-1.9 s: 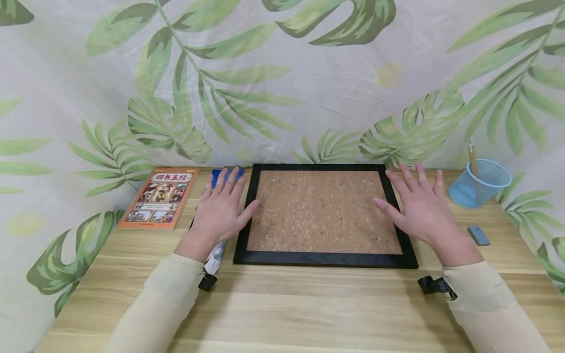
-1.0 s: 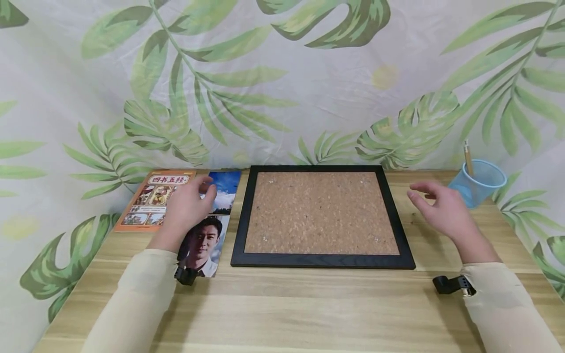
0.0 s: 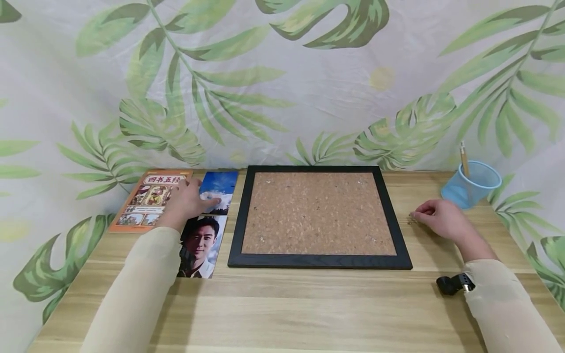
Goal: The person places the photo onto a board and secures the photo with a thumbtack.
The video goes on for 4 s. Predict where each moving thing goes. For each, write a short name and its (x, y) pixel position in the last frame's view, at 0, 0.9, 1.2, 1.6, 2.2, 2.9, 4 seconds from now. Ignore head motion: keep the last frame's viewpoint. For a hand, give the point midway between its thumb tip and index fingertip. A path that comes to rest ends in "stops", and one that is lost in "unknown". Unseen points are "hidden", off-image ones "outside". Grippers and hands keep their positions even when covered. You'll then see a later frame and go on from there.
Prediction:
blue sky photo: (217, 193) (216, 191) (213, 188) (212, 189) (227, 195) (259, 202) (285, 208)
small metal thumbtack: (411, 215) (410, 215) (409, 213) (408, 212) (405, 206) (390, 202) (345, 199)
left hand: (201, 190) (201, 192) (195, 185) (191, 185) (207, 193) (238, 197) (265, 202)
right hand: (401, 214) (400, 214) (398, 212) (397, 212) (394, 206) (378, 201) (334, 199)

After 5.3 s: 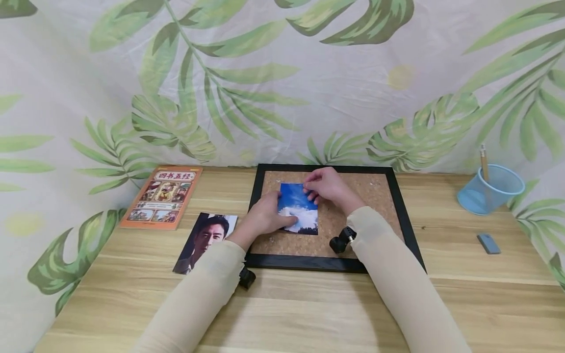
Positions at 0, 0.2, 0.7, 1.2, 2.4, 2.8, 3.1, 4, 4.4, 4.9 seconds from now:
right hand: (294, 185) (290, 184) (287, 185) (292, 186) (300, 184) (312, 183) (328, 188) (401, 213) (419, 224) (415, 226)

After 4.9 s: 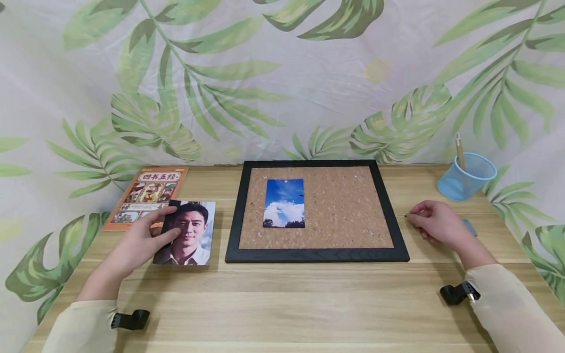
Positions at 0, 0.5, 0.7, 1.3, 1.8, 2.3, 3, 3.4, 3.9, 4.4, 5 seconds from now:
portrait photo of a man: (186, 232) (199, 227) (204, 227) (226, 225) (256, 217) (294, 209) (330, 203) (337, 203) stops
small metal thumbtack: (406, 216) (404, 215) (404, 214) (404, 212) (402, 206) (396, 202) (377, 194) (365, 190) (346, 183) (335, 181) (333, 181)
left hand: (171, 218) (184, 214) (189, 214) (210, 211) (237, 205) (272, 197) (309, 191) (315, 191) stops
right hand: (398, 215) (395, 214) (394, 214) (392, 210) (389, 204) (383, 200) (364, 193) (352, 188) (334, 181) (324, 178) (320, 178)

